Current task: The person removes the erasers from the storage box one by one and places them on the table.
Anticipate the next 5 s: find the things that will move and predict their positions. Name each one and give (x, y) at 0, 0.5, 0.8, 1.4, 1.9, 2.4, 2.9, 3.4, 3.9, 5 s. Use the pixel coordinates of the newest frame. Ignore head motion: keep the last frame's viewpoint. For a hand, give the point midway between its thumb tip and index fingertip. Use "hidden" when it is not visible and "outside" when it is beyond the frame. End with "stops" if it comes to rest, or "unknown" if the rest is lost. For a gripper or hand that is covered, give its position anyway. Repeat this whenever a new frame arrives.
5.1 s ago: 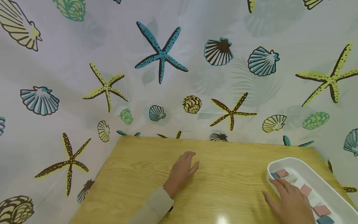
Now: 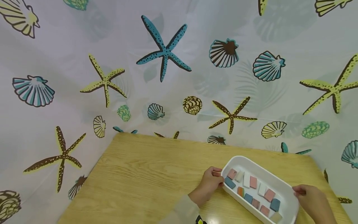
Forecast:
white plastic storage box: (260, 190) (244, 184) (237, 181) (224, 177) (214, 173) (210, 173) stops
left hand: (222, 173) (210, 170) (203, 171) (193, 172) (185, 171) (181, 172) stops
right hand: (289, 190) (273, 176) (264, 172) (249, 164) (237, 158) (232, 158) (232, 159) (233, 157) (239, 166) (240, 176)

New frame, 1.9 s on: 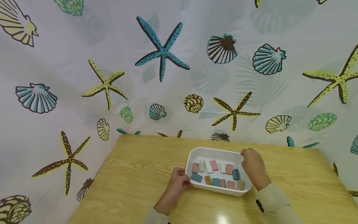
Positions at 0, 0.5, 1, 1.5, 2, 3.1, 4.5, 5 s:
left hand: (189, 170) (184, 171) (184, 171) (184, 170) (185, 172) (186, 173) (207, 162) (207, 160)
right hand: (241, 155) (236, 155) (236, 156) (236, 154) (243, 163) (245, 173) stops

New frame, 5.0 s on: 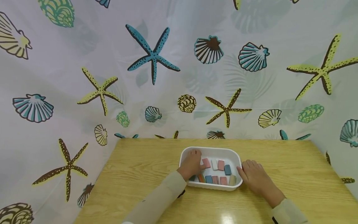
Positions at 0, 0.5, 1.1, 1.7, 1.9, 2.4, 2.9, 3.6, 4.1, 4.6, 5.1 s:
white eraser: (214, 164) (214, 164) hidden hidden hidden (220, 161) (218, 159) (203, 167) (202, 185) (187, 199) (180, 195)
left hand: (203, 158) (210, 160) (215, 160) (216, 159) (218, 160) (220, 161) (218, 158) (210, 165) (202, 182) (189, 193) (183, 192)

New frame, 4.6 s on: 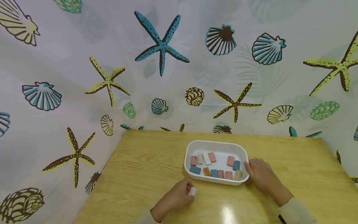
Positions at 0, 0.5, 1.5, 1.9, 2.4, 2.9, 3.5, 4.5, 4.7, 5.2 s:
white eraser: (192, 192) (186, 188) (180, 190) stops
left hand: (194, 187) (189, 185) (205, 160) (215, 152) (221, 153) (224, 153) (229, 156) (231, 158) (233, 158) (228, 155)

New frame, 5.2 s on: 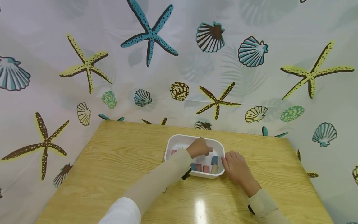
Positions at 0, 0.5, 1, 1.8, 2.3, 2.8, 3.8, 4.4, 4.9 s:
pink eraser: (208, 153) (199, 156) (189, 180) hidden hidden hidden (177, 182) stops
left hand: (208, 150) (200, 153) (190, 174) (180, 178) (180, 177) (189, 175) (207, 145) (211, 149) (215, 151)

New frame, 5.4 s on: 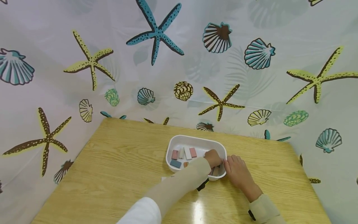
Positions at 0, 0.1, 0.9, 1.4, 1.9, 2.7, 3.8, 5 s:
blue eraser: (217, 161) (217, 161) (218, 158) (216, 155) (209, 156) (195, 181) (191, 189) (189, 192)

